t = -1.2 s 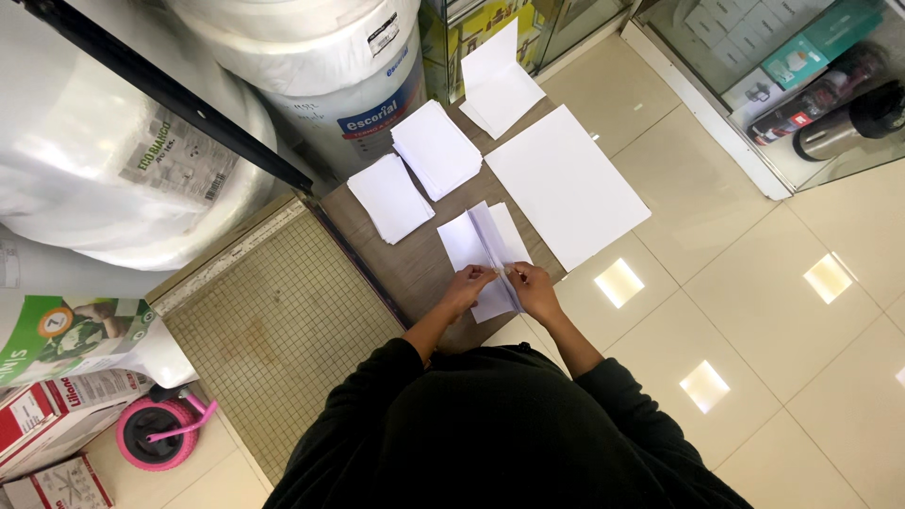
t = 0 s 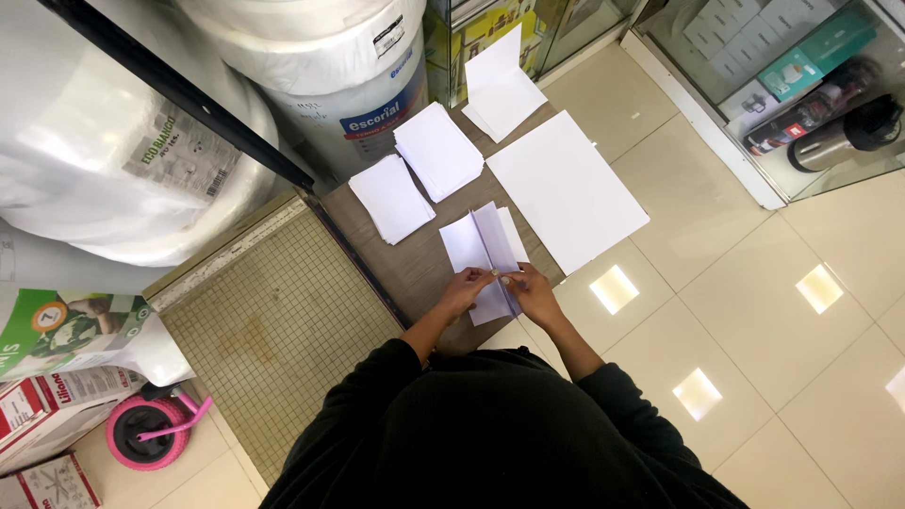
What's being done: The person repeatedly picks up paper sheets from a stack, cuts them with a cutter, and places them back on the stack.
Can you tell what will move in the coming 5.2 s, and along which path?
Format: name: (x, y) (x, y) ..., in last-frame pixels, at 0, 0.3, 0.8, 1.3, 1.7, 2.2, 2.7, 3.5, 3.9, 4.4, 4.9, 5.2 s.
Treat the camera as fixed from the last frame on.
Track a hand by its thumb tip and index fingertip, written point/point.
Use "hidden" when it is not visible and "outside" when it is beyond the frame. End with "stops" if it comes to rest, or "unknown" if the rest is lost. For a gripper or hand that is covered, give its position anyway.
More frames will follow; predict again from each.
bunch of white paper sheets: (496, 259) (495, 259) (494, 257) (495, 258) (495, 258) (495, 258) (498, 260) (496, 260) (500, 254) (471, 254) (351, 277) (303, 293)
left hand: (500, 271)/(488, 276) (497, 272)/(488, 275) (494, 274)/(486, 275) (500, 272)/(487, 276) (500, 271)/(487, 275) (500, 270)/(487, 276) (496, 274)/(487, 276) (501, 273)/(490, 278) (501, 271)/(489, 277) (468, 259)/(428, 233) (290, 286)/(272, 261) (217, 327)/(251, 316)
right hand: (505, 279)/(497, 277) (504, 277)/(497, 276) (507, 281)/(499, 264) (507, 283)/(496, 274) (506, 280)/(496, 275) (502, 279)/(499, 272) (508, 276)/(504, 273) (504, 278)/(500, 278) (495, 285)/(505, 275) (516, 269)/(508, 257) (397, 243)/(391, 219) (364, 248)/(358, 260)

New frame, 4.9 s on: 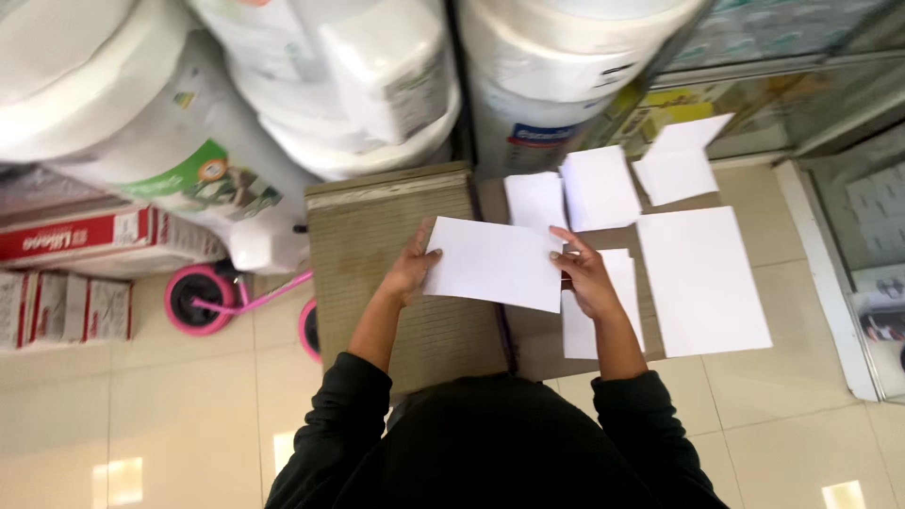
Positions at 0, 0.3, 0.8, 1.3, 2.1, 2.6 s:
bunch of white paper sheets: (493, 264) (442, 257) (430, 262) (419, 270) (445, 225) (462, 219)
left hand: (443, 247)/(432, 218) (372, 251)/(396, 256) (340, 249)/(377, 260) (365, 272)/(366, 254) (402, 236)/(400, 225) (417, 222)/(410, 210)
right hand: (550, 255)/(552, 232) (506, 244)/(494, 252) (491, 248)/(474, 256) (478, 274)/(475, 266) (495, 223)/(497, 214) (510, 225)/(515, 208)

